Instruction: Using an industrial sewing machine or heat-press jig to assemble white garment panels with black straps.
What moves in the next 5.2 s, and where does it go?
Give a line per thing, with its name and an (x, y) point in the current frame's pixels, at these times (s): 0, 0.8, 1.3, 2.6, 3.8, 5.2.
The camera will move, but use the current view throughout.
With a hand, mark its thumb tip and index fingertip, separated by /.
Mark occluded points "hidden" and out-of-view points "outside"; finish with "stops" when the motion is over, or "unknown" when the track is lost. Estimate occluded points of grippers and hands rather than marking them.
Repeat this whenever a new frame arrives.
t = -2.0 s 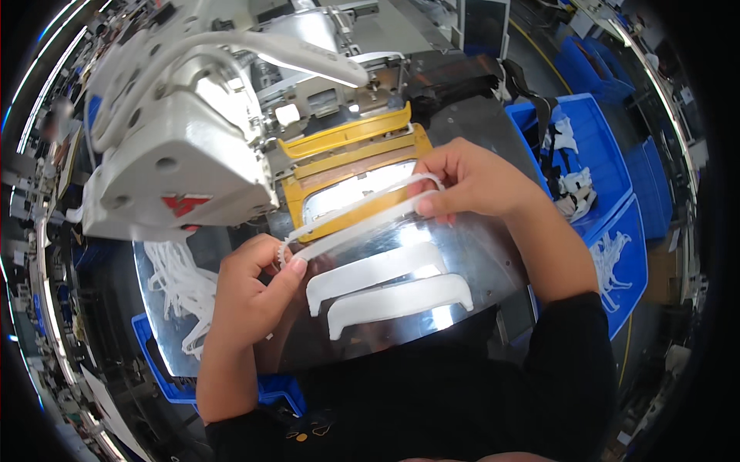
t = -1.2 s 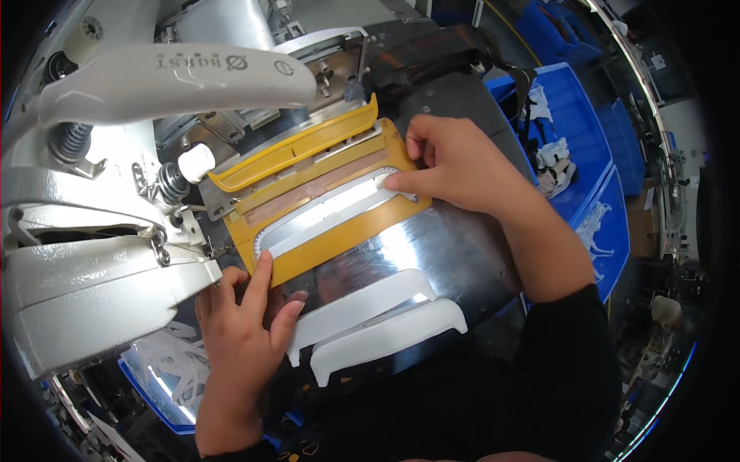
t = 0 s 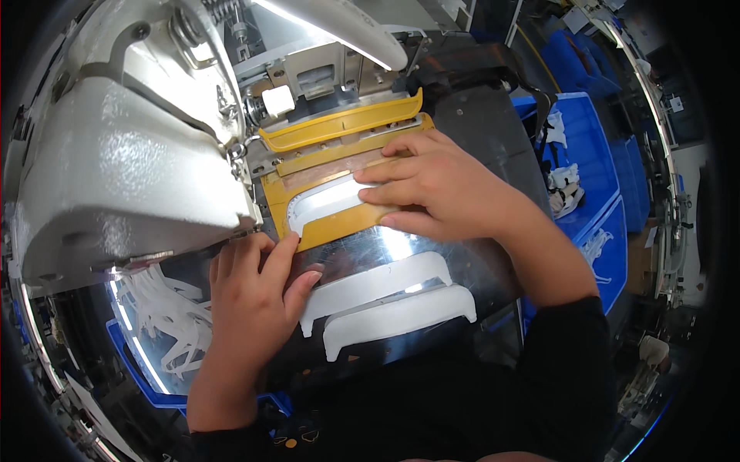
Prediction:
white notched outline strip: (345, 199) (360, 193) (360, 193) hidden hidden hidden
white fabric panel: (376, 283) (371, 269) (367, 245) (338, 199) (364, 184) (357, 189)
left hand: (312, 278)/(291, 237) (334, 281)/(321, 283) (346, 283)/(326, 284) (333, 284)/(317, 236) (315, 278)/(296, 228) (311, 292)/(284, 238)
right hand: (388, 222)/(371, 193) (373, 294)/(354, 259) (394, 240)/(398, 231) (329, 192)/(336, 181) (406, 173)/(425, 168) (451, 194)/(438, 181)

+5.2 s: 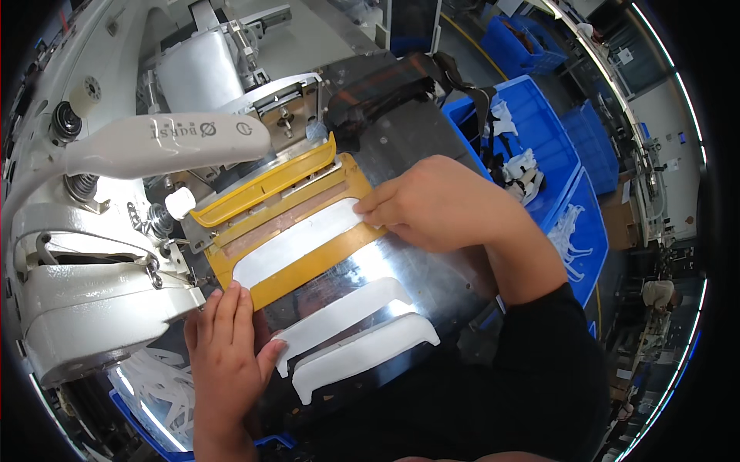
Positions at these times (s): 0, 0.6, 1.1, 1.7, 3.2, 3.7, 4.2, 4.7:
dark plaid fabric panel: hidden (365, 101) (363, 116) (270, 262) (276, 264) (297, 241) stops
left hand: (279, 343)/(242, 298) (279, 338)/(249, 301) (285, 337)/(258, 307) (289, 337)/(263, 298) (284, 334)/(260, 301) (286, 337)/(253, 297) (280, 341)/(242, 299) unknown
right hand: (392, 226)/(376, 215) (351, 90)/(359, 83) (386, 111)/(382, 108) (267, 255)/(275, 238) (266, 258)/(290, 241) (332, 219)/(355, 203) (344, 214)/(373, 206) (387, 224)/(376, 215)

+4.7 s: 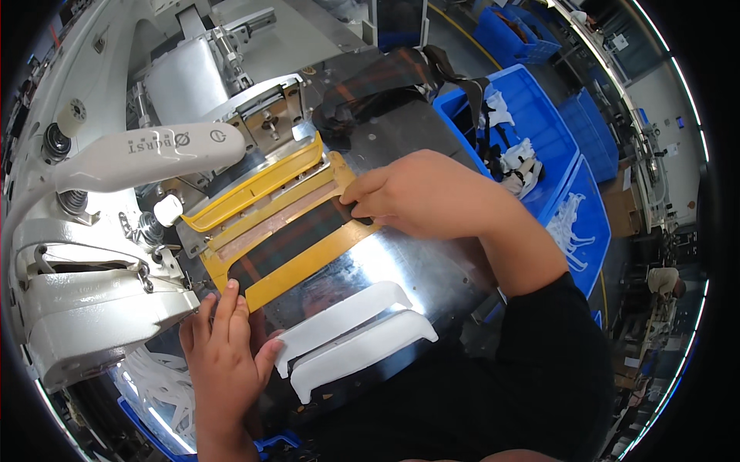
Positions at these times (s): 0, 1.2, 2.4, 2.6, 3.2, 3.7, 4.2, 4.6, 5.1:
yellow hinged sewing jig: (286, 228) (286, 228) (234, 266) (235, 270) (257, 255) (268, 229) (260, 213) (262, 213) (261, 225)
right hand: (378, 220)/(367, 212) (371, 173)/(367, 175) (343, 270)/(321, 256) (342, 276)/(320, 263) (344, 277)/(326, 256) (341, 250)/(341, 224) (334, 229)/(322, 199) (334, 228)/(321, 199) (331, 241)/(324, 215)

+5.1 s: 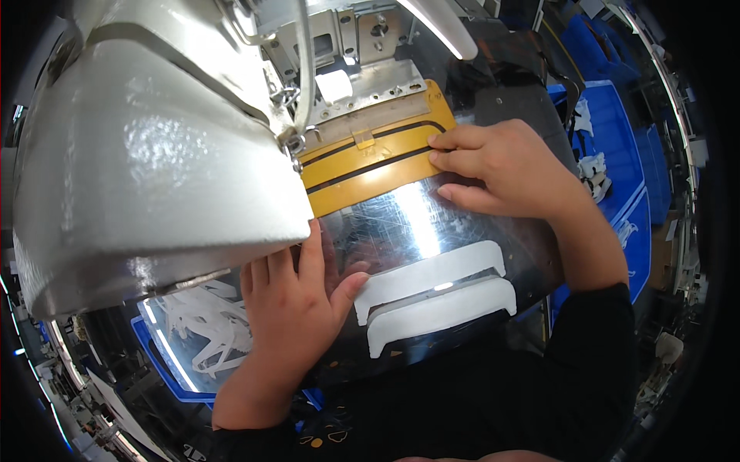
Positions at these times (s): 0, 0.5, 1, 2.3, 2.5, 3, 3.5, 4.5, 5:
yellow hinged sewing jig: (370, 156) (336, 170) (300, 180) (263, 189) (263, 189) (264, 203) (268, 227) (302, 213) (333, 199)
left hand: (356, 276)/(309, 225) (338, 267)/(288, 217) (332, 270)/(283, 212) (335, 273)/(280, 207) (335, 273)/(280, 207) (343, 287)/(281, 213) (358, 314)/(299, 240) (370, 312)/(339, 236) (350, 304)/(335, 249)
right hand: (445, 189)/(440, 162) (433, 199)/(413, 175) (428, 210)/(398, 192) (430, 216)/(400, 192) stops

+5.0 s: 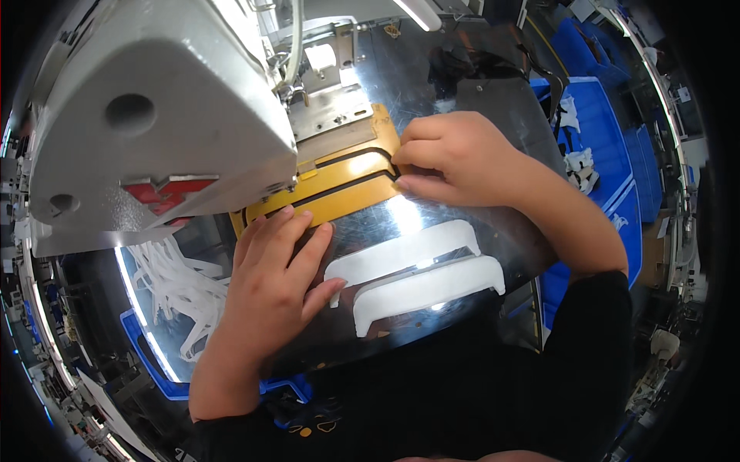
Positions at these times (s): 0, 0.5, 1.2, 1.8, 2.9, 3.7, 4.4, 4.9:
dark plaid fabric panel: hidden hidden (384, 159) (389, 152) (147, 347) hidden hidden hidden
yellow hinged sewing jig: (318, 180) (385, 159) (382, 146) stops
white notched outline strip: hidden hidden hidden hidden hidden (97, 262) (119, 257) (96, 232)
left hand: (335, 286)/(320, 229) (345, 292)/(323, 233) (343, 284)/(320, 234) (337, 277)/(308, 223) (137, 354)/(136, 353) (99, 300)/(97, 287) (92, 276)/(99, 265) (100, 248)/(95, 242)
right hand: (406, 183)/(415, 171) (428, 161)/(423, 152) (448, 190)/(449, 177) (452, 149)/(448, 126) (455, 155)/(444, 139) (442, 181)/(436, 169) (435, 192)/(428, 174) (436, 194)/(428, 176)

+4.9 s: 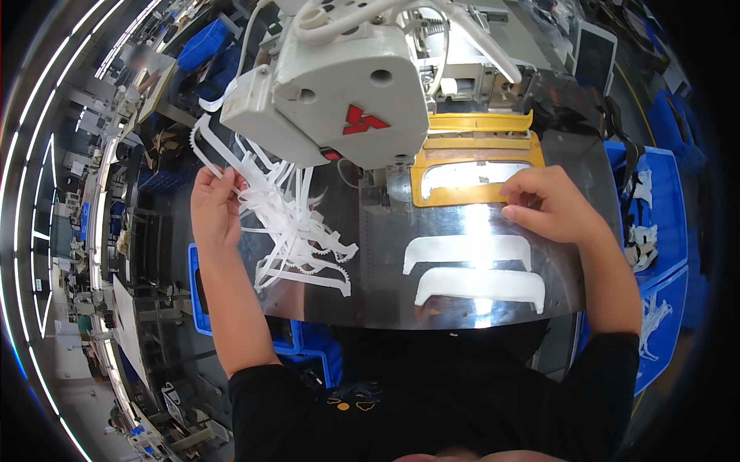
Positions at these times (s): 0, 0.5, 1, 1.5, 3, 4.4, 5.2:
white notched outline strip: (222, 156) (221, 172) (367, 234) (473, 236) (473, 212) (480, 180) (480, 182)
left hand: (221, 169)/(216, 163) (180, 167)/(187, 158) (395, 279)/(403, 260) (463, 263)/(485, 240) (410, 222)/(401, 218) (418, 230)/(420, 193) (414, 236)/(414, 194)
right hand: (510, 212)/(507, 197) (506, 215)/(504, 201) (492, 278)/(490, 238) (490, 251)/(499, 235) (588, 147)/(589, 147) (528, 184)/(553, 181) (532, 190)/(554, 182)

